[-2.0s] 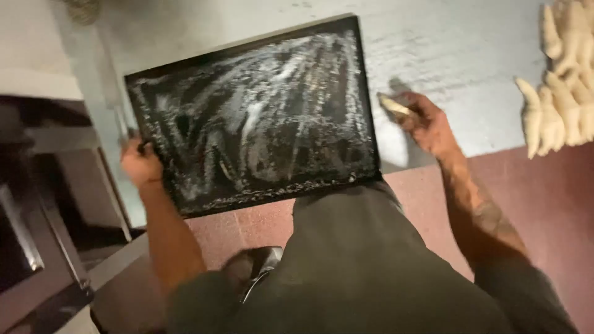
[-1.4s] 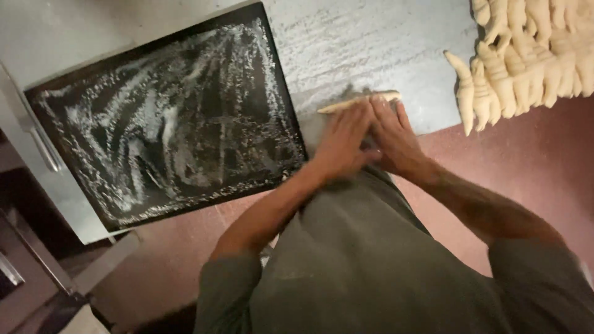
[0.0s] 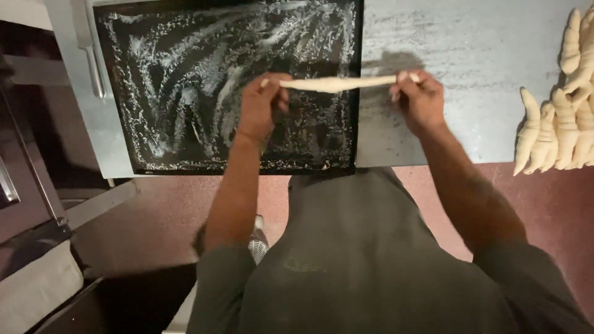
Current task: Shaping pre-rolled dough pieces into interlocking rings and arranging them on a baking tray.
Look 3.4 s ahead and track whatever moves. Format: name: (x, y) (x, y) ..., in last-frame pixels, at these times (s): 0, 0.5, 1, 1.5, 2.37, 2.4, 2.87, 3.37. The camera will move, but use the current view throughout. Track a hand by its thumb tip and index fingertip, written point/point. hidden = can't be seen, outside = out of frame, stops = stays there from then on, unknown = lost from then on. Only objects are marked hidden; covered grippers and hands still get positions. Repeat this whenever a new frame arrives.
black greased baking tray: (232, 85) (232, 85) (232, 85) (232, 85) (301, 38) (304, 34) (306, 27) (314, 33)
rolled dough piece: (332, 84) (316, 9) (318, 11) (318, 9) (463, 47) (460, 44) (426, 69) (394, 31)
left hand: (276, 75)/(290, 76) (304, 44)/(303, 44) (313, 45)/(309, 51) (289, 28)/(298, 11) outside outside (334, 32)/outside (341, 19)/(348, 11)
right hand: (401, 72)/(401, 77) (341, 39)/(338, 34) (333, 46)/(330, 41) (341, 35)/(340, 30) (552, 3)/(549, 12) outside/(544, 11) (501, 2)/(488, 1) (511, 25)/(515, 18)

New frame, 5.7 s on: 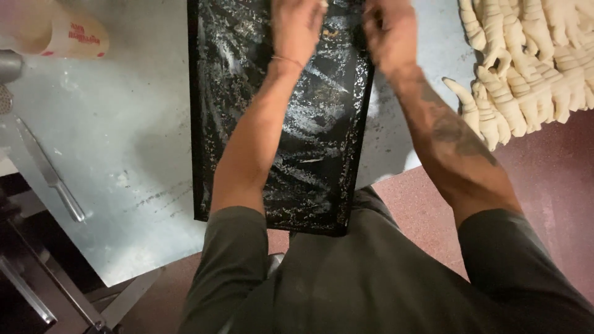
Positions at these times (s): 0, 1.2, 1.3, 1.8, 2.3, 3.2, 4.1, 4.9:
black greased baking tray: (281, 88) (281, 88) (281, 88) (281, 88) (260, 80) (298, 91) stops
rolled dough piece: hidden hidden hidden hidden hidden (471, 88) (438, 126) (383, 97)
left hand: (320, 6)/(322, 7) (332, 45)/(341, 24) (329, 32)/(335, 16) (324, 41)/outside (399, 164)/(389, 132) (371, 169)/(383, 143) (436, 161)/(423, 116) (342, 106)/(343, 93)

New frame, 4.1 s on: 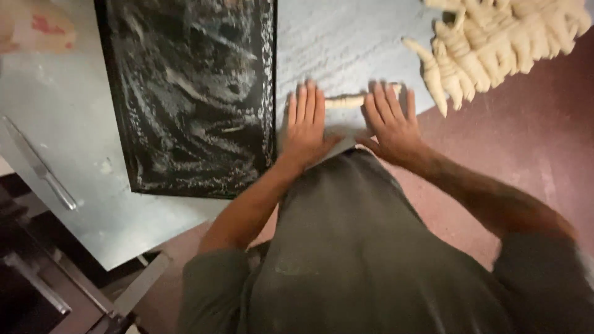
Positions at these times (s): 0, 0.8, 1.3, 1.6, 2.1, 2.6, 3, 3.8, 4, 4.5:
rolled dough piece: (344, 100) (288, 73) outside (240, 3) (229, 3) (246, 8) (236, 15) (241, 10) stops
rolled dough piece: (432, 76) (432, 76) (432, 76) (432, 76) (432, 76) (432, 76) (432, 76) (446, 72) (382, 95) (358, 95)
left hand: (344, 135)/(322, 90) (238, 86)/(241, 73) (210, 22)/(209, 12) (229, 43)/(225, 40) (228, 61)/(229, 36) (243, 32)/outside (238, 51)/(251, 38) (314, 103)/(321, 93) (351, 116)/(351, 88) (325, 99)/(330, 87)
right hand: (355, 137)/(367, 93) (350, 67)/(349, 64) (286, 29)/(278, 31) (262, 48)/(261, 48) (237, 59)/(240, 42) (249, 16)/(245, 16) (246, 72)/(250, 50) (415, 74)/(422, 71) (362, 109)/(369, 71) (399, 100)/(393, 90)

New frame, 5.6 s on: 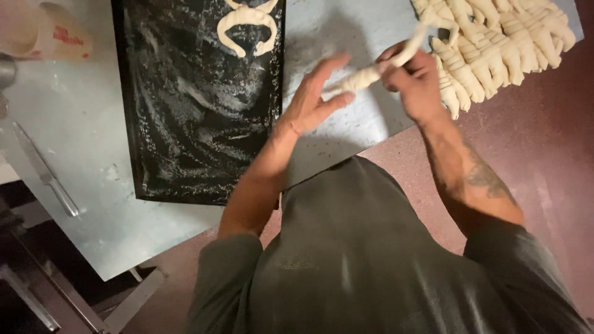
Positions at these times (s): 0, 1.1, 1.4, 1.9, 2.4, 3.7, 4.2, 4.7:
rolled dough piece: (367, 76) (297, 87) (295, 88) (300, 89) (356, 94) (338, 97) (273, 117) (248, 63)
left hand: (347, 94)/(343, 58) (245, 89)/(251, 72) (263, 99)/(265, 94) (270, 110)/(268, 96) (323, 105)/(326, 98) (305, 108)/(309, 99) (223, 112)/(227, 107) (228, 93)/(230, 77)
right hand: (378, 70)/(376, 65) (318, 65)/(320, 68) (333, 84)/(325, 79) (326, 87)/(325, 82) (393, 98)/(387, 85) (385, 95)/(385, 91) (330, 108)/(329, 111) (271, 87)/(265, 85)

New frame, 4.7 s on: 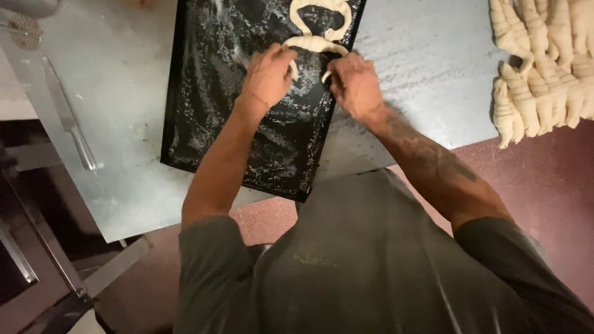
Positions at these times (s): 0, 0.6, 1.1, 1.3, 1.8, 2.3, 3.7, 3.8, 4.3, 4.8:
rolled dough piece: hidden hidden hidden hidden (493, 45) (410, 106) (350, 113) (332, 115) (309, 72) (309, 76)
left hand: (285, 70)/(292, 55) (300, 85)/(306, 74) (316, 71)/(319, 49) (339, 61)/(338, 22) (372, 98)/(375, 75) (393, 110)/(403, 97) (302, 108)/(306, 100) (284, 114)/(289, 104) (279, 92)/(282, 80) (281, 114)/(292, 105)
right hand: (337, 75)/(332, 71) (319, 81)/(315, 76) (347, 124)/(338, 112) (417, 114)/(407, 112) (500, 61)/(502, 44) (432, 117)/(432, 104) (417, 128)/(409, 124) (395, 138)/(390, 128) (340, 112)/(334, 106) (310, 117)/(311, 113)

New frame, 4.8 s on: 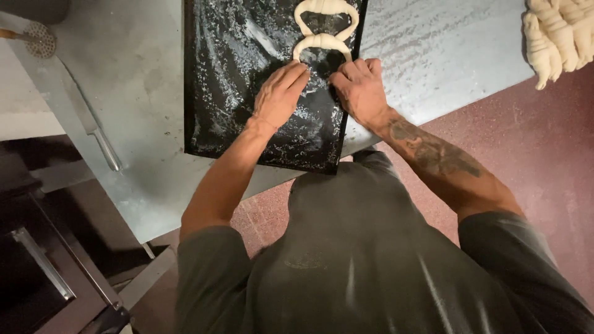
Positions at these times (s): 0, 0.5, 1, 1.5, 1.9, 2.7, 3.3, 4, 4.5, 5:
rolled dough piece: (538, 52) (538, 52) (490, 55) (461, 69) (472, 20) (383, 87) (320, 80) (324, 110) (335, 84) (339, 81)
rolled dough piece: hidden hidden hidden (586, 29) (586, 29) (586, 29) (586, 29) (586, 29) (586, 29) (499, 52)
left hand: (298, 84)/(309, 72) (311, 98)/(317, 79) (430, 97)/(443, 73) (448, 70)/(461, 57) (477, 10)/outside (324, 86)/(328, 76) (290, 97)/(293, 96) (313, 120)/(316, 114) (325, 124)/(328, 112) (455, 83)/(469, 54)
right hand: (330, 81)/(330, 76) (393, 103)/(378, 92) (495, 71)/(503, 48) (469, 86)/(478, 56) (477, 32)/outside (455, 88)/(450, 85) (360, 110)/(356, 105) (330, 127)/(336, 125) (507, 58)/(511, 35) (503, 64)/(505, 33)

